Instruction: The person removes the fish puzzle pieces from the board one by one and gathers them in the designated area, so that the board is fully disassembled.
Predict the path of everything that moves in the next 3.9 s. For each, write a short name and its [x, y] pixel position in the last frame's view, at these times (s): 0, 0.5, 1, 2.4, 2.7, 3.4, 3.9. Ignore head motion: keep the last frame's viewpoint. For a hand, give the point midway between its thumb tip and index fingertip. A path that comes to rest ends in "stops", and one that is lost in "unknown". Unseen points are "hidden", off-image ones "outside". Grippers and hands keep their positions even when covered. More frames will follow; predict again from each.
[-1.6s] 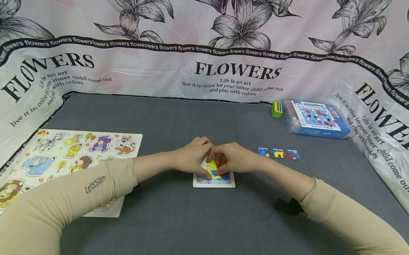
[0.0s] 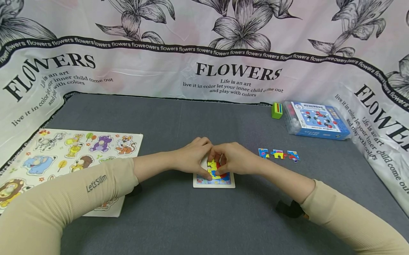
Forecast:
yellow fish-body puzzle piece: [213, 166] [213, 165] [212, 164] [275, 160] [279, 163] [280, 165] [279, 168]
right hand: [216, 169] [216, 168] [215, 165] [277, 154] [281, 157] [282, 161] [279, 155]

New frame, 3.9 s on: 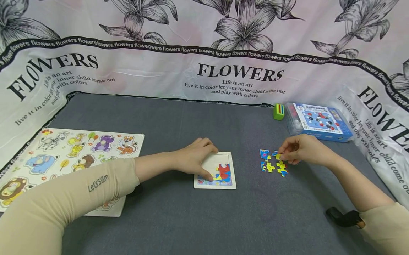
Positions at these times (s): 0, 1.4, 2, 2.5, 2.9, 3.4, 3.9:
red fish-eye puzzle piece: [224, 169] [224, 169] [224, 168] [224, 168] [224, 167] [224, 167] [231, 165]
left hand: [219, 165] [228, 166] stops
right hand: [281, 156] [227, 167] [227, 169] [227, 169] [226, 169] [226, 166] [233, 162]

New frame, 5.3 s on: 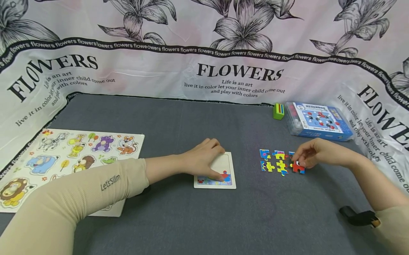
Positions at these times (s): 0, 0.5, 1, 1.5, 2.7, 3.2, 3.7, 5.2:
left hand: [227, 165] [228, 163] [228, 163] [228, 163] [213, 169] [213, 169] [213, 169] [210, 173]
right hand: [298, 161] [298, 161] [298, 157] [266, 154] [210, 173] [209, 175] [210, 175] [210, 169]

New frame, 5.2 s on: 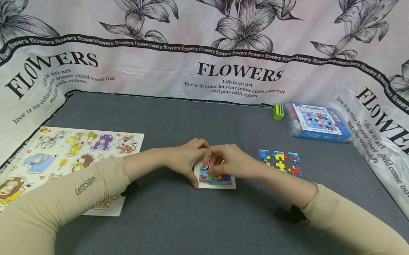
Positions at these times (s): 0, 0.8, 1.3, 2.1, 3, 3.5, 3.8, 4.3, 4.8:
light blue corner puzzle piece with pink coral: [206, 174] [241, 162] [262, 171] [271, 183] stops
right hand: [210, 168] [245, 157] [265, 166] [271, 175] [260, 167] [238, 171] [227, 175] [220, 181] [220, 182]

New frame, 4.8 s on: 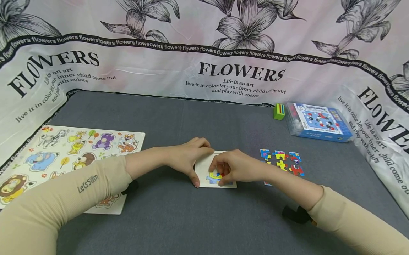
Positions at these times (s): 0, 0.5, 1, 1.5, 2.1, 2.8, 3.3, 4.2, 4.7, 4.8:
yellow and blue edge puzzle piece: [215, 178] [215, 178] [215, 177] [215, 178] [214, 177] [223, 170] [253, 162] [285, 180] stops
right hand: [219, 179] [219, 179] [218, 178] [218, 178] [218, 176] [227, 167] [256, 160] [288, 174] [286, 177] [286, 177]

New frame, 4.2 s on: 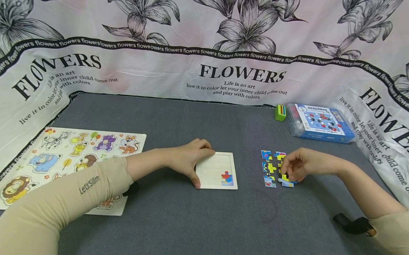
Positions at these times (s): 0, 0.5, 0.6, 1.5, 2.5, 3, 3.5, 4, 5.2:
right hand: [289, 176] [288, 179] [288, 179] [277, 172] [231, 173] [227, 179] stops

